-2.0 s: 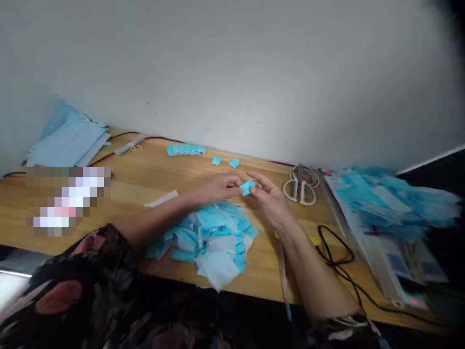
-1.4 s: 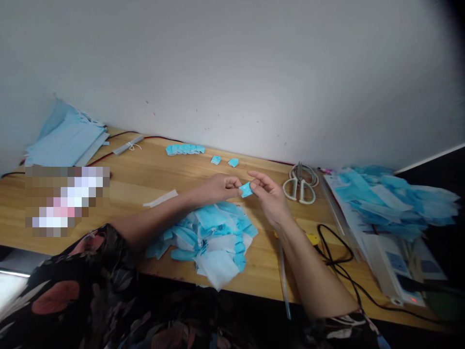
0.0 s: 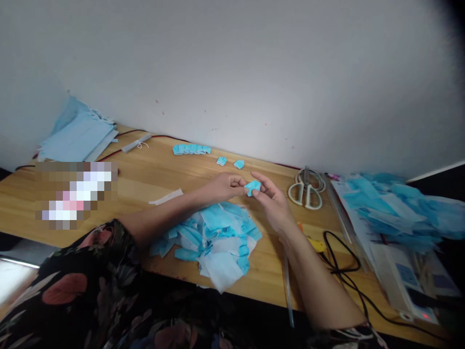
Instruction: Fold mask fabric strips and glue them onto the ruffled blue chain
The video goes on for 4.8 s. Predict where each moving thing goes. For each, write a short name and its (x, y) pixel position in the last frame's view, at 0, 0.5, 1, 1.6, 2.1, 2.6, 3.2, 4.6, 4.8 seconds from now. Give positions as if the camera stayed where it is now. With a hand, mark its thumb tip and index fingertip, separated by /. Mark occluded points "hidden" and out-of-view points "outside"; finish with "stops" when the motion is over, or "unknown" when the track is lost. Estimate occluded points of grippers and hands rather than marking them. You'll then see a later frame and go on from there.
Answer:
folded blue fabric piece: (252, 187) (252, 189) (253, 188) (251, 180) (253, 185) (252, 191) (253, 178) (260, 149) (259, 164)
left hand: (253, 190)/(245, 193) (252, 192)/(244, 195) (251, 191)/(245, 194) (249, 183)/(242, 187) (252, 191)/(246, 193) (251, 195)/(246, 198) (250, 183)/(244, 186) (227, 148)/(224, 153) (212, 145)/(213, 148)
right hand: (253, 188)/(251, 174) (254, 186)/(253, 174) (262, 181)/(253, 175) (264, 181)/(258, 173) (252, 188)/(252, 193) (258, 183)/(254, 192) (250, 189)/(252, 192) (257, 157)/(261, 162) (264, 170)/(263, 172)

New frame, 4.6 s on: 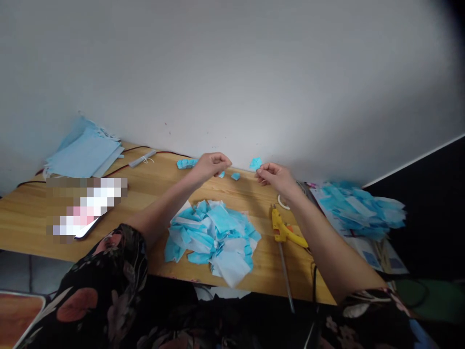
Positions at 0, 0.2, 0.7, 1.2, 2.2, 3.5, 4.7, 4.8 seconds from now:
folded blue fabric piece: (256, 164) (254, 176) (253, 178) (253, 180) (240, 173) (232, 178) hidden hidden
folded blue fabric piece: (235, 176) (235, 176) (235, 176) (235, 176) (235, 176) (228, 181) (218, 172) (217, 173)
left hand: (231, 164)/(228, 167) (216, 160)/(216, 164) (211, 161)/(212, 166) (211, 162)/(213, 167) (212, 162)/(213, 167) (226, 173)/(230, 168) (215, 165)/(216, 162) (215, 165)/(215, 162)
right hand: (255, 170)/(257, 175) (258, 181)/(257, 183) (242, 174)/(243, 176) (259, 180)/(255, 174) (242, 166)/(239, 166) (234, 174)/(231, 170) (238, 170)/(231, 164) (236, 173)/(228, 169)

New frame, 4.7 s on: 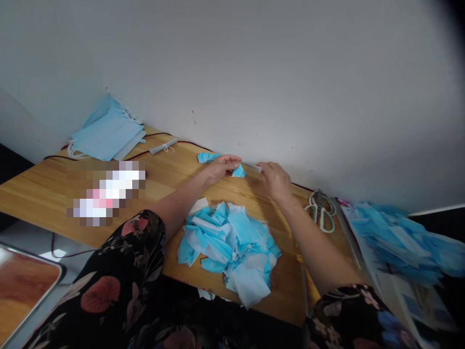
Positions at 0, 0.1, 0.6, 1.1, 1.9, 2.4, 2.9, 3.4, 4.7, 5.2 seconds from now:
folded blue fabric piece: hidden hidden (246, 181) (246, 190) (244, 193) (244, 193) (244, 193) (244, 193) (244, 193) (259, 185)
folded blue fabric piece: (238, 172) (237, 172) (238, 171) (233, 183) (232, 188) (239, 184) (255, 189) (257, 181) (249, 176) (249, 176)
left hand: (241, 165)/(240, 161) (240, 165)/(239, 161) (239, 165)/(240, 161) (242, 179)/(246, 180) (241, 185)/(246, 187) (252, 178)/(255, 171) (239, 168)/(243, 164) (237, 165)/(240, 162) (232, 158)/(236, 156) (232, 158)/(235, 156)
right hand: (263, 174)/(255, 166) (260, 177)/(252, 170) (247, 187)/(250, 167) (247, 196)/(249, 170) (251, 187)/(251, 171) (249, 184)/(244, 181) (261, 189)/(262, 188) (263, 183)/(260, 182) (248, 195)/(242, 181) (260, 187)/(266, 184)

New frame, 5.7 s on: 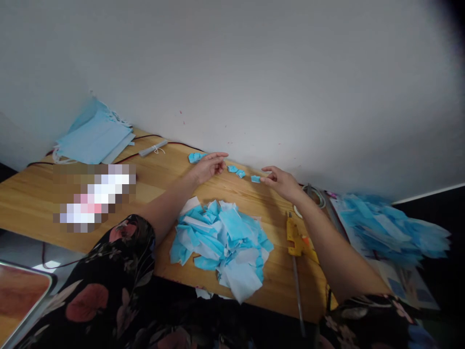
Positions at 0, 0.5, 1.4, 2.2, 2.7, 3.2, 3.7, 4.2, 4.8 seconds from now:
folded blue fabric piece: (256, 179) (246, 176) (249, 171) (249, 177) (247, 172) (244, 167) (241, 163) (238, 158) (239, 158)
left hand: (224, 159)/(227, 156) (245, 176)/(241, 179) (237, 164)/(237, 170) (223, 154)/(227, 156) (223, 153)/(227, 156) (208, 145)/(213, 155) (210, 144)/(214, 156) (227, 164)/(231, 165) (231, 166)/(231, 169)
right hand: (261, 179)/(261, 171) (253, 177)/(250, 167) (254, 170)/(254, 172) (253, 174)/(251, 168) (241, 174)/(241, 164) (235, 161)/(231, 162) (235, 163)/(227, 164) (239, 159)/(237, 155) (239, 159)/(236, 151)

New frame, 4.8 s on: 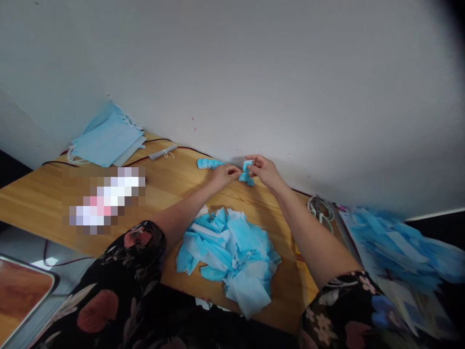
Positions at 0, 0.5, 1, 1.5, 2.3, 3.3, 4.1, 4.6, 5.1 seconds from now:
folded blue fabric piece: (248, 166) (301, 175) (298, 206) (283, 216) (279, 197) (297, 222) (250, 196) (243, 201) (243, 201)
folded blue fabric piece: (243, 177) (241, 172) hidden hidden hidden (229, 170) (221, 188) (222, 187) (233, 194)
left hand: (239, 173)/(239, 176) (236, 172)/(236, 175) (240, 172)/(240, 175) (285, 208)/(282, 210) (275, 190)/(270, 194) (223, 169)/(227, 164) (216, 187)/(220, 184) (218, 187)/(213, 188) (227, 191)/(226, 194)
right hand: (248, 166)/(245, 158) (304, 174)/(301, 166) (301, 208)/(298, 187) (286, 216)/(287, 179) (301, 198)/(286, 188) (307, 223)/(302, 220) (255, 195)/(253, 196) (248, 198)/(247, 197) (247, 197)/(247, 197)

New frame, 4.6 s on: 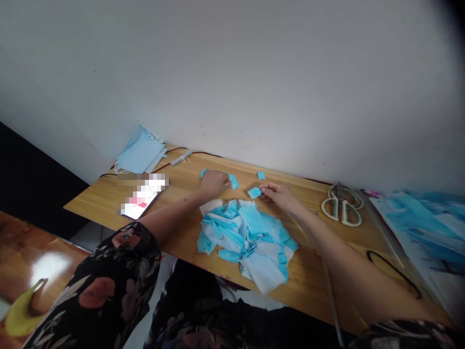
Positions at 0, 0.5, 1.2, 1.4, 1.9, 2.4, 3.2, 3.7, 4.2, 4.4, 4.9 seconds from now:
folded blue fabric piece: (254, 193) (255, 193) (253, 192) (254, 193) (224, 169) (202, 157) (205, 162) (228, 191) stops
folded blue fabric piece: (234, 183) (245, 188) (244, 192) stops
yellow hot glue gun: (328, 249) (328, 249) (328, 249) (328, 249) (330, 241) (348, 201) (253, 175) stops
left hand: (230, 183)/(226, 185) (238, 185)/(238, 189) (248, 189)/(250, 191) (251, 189)/(251, 192) (218, 169)/(213, 178) (199, 160)/(197, 167) (202, 163)/(202, 171) (226, 186)/(224, 191) (227, 188)/(220, 193) stops
right hand: (259, 190)/(258, 190) (258, 189)/(258, 190) (259, 188)/(257, 190) (259, 186)/(258, 190) (345, 251)/(324, 222) (341, 204)/(331, 209) (256, 175)/(257, 188) stops

